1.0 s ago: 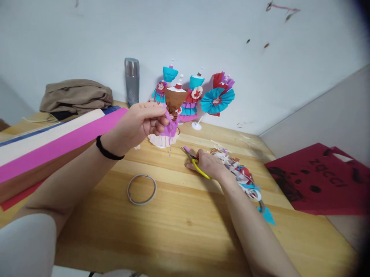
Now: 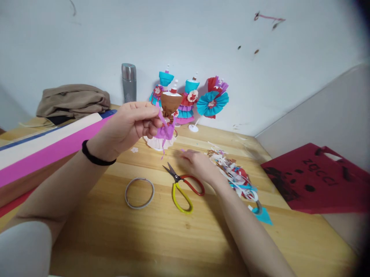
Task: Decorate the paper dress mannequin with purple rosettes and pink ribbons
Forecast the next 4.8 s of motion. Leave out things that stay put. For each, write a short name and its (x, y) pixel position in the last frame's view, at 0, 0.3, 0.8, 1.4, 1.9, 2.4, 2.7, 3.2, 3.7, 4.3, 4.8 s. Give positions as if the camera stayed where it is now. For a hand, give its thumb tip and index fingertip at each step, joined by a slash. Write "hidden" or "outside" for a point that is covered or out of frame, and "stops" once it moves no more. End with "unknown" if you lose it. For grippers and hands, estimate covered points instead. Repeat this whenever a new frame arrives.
thin pink paper ribbon: (165, 129) (167, 134) (174, 137) (163, 130) (164, 126) (164, 132) (163, 128) (167, 106) (165, 111) (165, 115) (163, 116)
left hand: (159, 111)/(159, 121) (163, 118)/(163, 126) (170, 126)/(166, 133) (158, 127)/(153, 134) (159, 127)/(154, 132) (163, 137)/(153, 144) (152, 131)/(150, 134) (156, 106)/(156, 110) (154, 110)/(153, 114) (153, 116)/(156, 118) (152, 118)/(157, 115)
right hand: (184, 161)/(179, 162) (195, 150)/(191, 146) (180, 148)/(179, 151) (171, 138)/(170, 142) (172, 124)/(171, 127) (169, 130)/(168, 135) (174, 127)/(174, 130) (176, 109)/(177, 111) (175, 116)/(173, 118) (177, 119)/(175, 120) (169, 117)/(172, 117)

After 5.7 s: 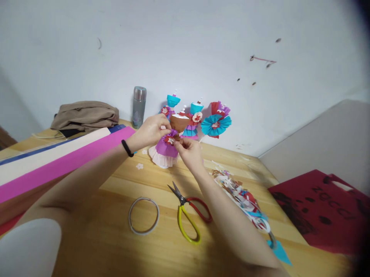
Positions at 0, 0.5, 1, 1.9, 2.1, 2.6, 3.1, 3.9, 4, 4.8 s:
purple and brown paper rosette: (171, 139) (171, 139) (171, 139) (171, 139) (171, 138) (174, 148) (173, 161) (178, 168) (179, 167) (182, 172)
left hand: (169, 130)/(169, 134) (170, 132)/(168, 130) (169, 137)/(166, 138) (167, 135)/(165, 137) (167, 134)/(165, 136) (166, 151)/(167, 154) (169, 176)/(172, 150) (170, 159)/(166, 165) (168, 160)/(166, 166) (175, 172)/(185, 169)
right hand: (174, 142)/(179, 150) (173, 142)/(180, 151) (175, 141)/(180, 149) (178, 140)/(179, 145) (179, 140)/(180, 146) (177, 152)/(175, 150) (182, 161)/(177, 157) (185, 168)/(180, 163) (187, 168)/(183, 164) (185, 170)/(183, 169)

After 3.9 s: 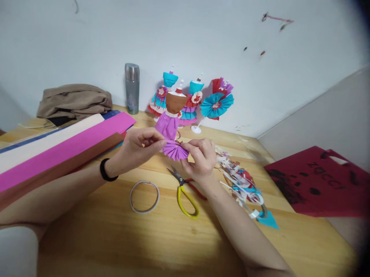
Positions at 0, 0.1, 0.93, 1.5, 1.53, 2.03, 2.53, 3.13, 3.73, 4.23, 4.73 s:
thin roll of white tape: (145, 197) (145, 197) (145, 197) (145, 197) (145, 197) (145, 197) (145, 197) (145, 197) (145, 197) (145, 198) (174, 186)
purple and brown paper rosette: (175, 150) (176, 149) (179, 154) (173, 155) (173, 155) (171, 149) (160, 156) (166, 158) (157, 164) (155, 173) (155, 173)
left hand: (166, 142)/(163, 148) (165, 143)/(162, 149) (172, 155)/(183, 150) (173, 154)/(177, 154) (174, 154)/(177, 155) (176, 154)/(174, 149) (163, 159)/(161, 156) (163, 161)/(168, 158) (148, 149)/(155, 144) (125, 196)/(132, 205) (156, 180)/(160, 185)
right hand: (183, 150)/(178, 146) (185, 150)/(181, 146) (183, 153)/(181, 151) (181, 154)/(178, 155) (180, 154)/(178, 155) (178, 152)/(177, 151) (176, 162)/(173, 148) (171, 161)/(167, 159) (163, 166)/(165, 164) (162, 198)/(159, 204) (185, 197)/(178, 197)

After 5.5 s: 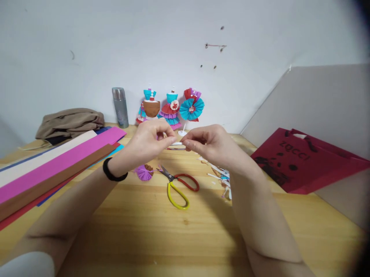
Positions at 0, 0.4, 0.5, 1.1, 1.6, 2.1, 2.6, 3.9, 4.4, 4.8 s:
thin roll of white tape: (177, 145) (178, 145) (179, 144) (182, 138) (175, 140) (176, 144) (175, 146) (177, 142) stops
left hand: (174, 136)/(172, 144) (172, 145)/(170, 149) (171, 144)/(169, 149) (165, 141)/(166, 145) (164, 143)/(161, 148) (168, 144)/(170, 147) (184, 149)/(184, 144) (180, 145)/(178, 142) (179, 140)/(176, 142) (177, 136)/(170, 138)
right hand: (184, 141)/(188, 152) (186, 132)/(184, 141) (191, 126)/(185, 136) (205, 116)/(199, 120) (188, 128)/(184, 129) (184, 125)/(179, 118) (178, 126)/(177, 110) (177, 127)/(174, 114) (176, 128)/(172, 116) (188, 121)/(185, 114)

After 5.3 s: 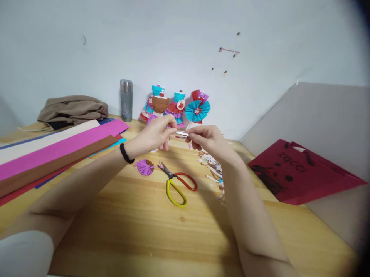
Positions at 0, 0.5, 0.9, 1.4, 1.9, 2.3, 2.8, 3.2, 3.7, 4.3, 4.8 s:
scissors with red and yellow handles: (175, 182) (175, 182) (175, 182) (175, 182) (172, 182) (183, 179) (191, 169) (188, 166) (191, 160) (189, 164) (196, 176)
thin roll of white tape: (182, 135) (179, 133) (178, 131) (183, 138) (178, 141) (176, 139) (175, 139) (179, 145) (180, 142) (182, 148) (176, 152)
purple and brown paper rosette: (145, 167) (145, 167) (145, 167) (145, 167) (145, 167) (145, 167) (172, 158) (154, 210) stops
left hand: (177, 131)/(176, 131) (169, 130)/(169, 133) (173, 130)/(171, 132) (177, 137)/(173, 142) (174, 141)/(173, 142) (173, 143)/(172, 143) (172, 141)/(172, 142) (177, 149)/(175, 149) (178, 147)/(176, 150) (176, 152)/(177, 154) (172, 157)/(171, 157)
right hand: (188, 137)/(186, 142) (188, 134)/(182, 137) (186, 134)/(184, 134) (200, 124)/(202, 126) (178, 187)/(175, 177) (182, 185)/(180, 177) (199, 176)/(189, 177) (190, 172)/(186, 176) (195, 160)/(187, 167) (185, 161)/(186, 169) (186, 181)/(194, 180)

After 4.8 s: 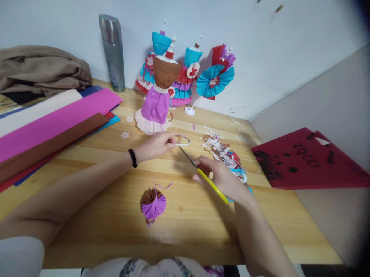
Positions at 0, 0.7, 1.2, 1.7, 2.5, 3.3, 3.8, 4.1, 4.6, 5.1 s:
scissors with red and yellow handles: (201, 172) (186, 180) stops
thin roll of white tape: (180, 140) (173, 150) (169, 149) stops
left hand: (174, 146)/(173, 147) (177, 141)/(175, 143) (182, 128)/(176, 131) (166, 111)/(165, 113) (147, 102)/(152, 93) (147, 93)/(147, 93) (150, 96)/(148, 99) (157, 94)/(152, 94) (153, 99)/(146, 102) (151, 112)/(147, 111)
right hand: (190, 178)/(197, 174) (189, 160)/(186, 155) (183, 131)/(183, 137) (173, 112)/(175, 117) (156, 95)/(156, 102) (159, 95)/(164, 106) (156, 95)/(160, 107) (158, 92)/(161, 104) (155, 96)/(151, 99) (153, 106)/(154, 113)

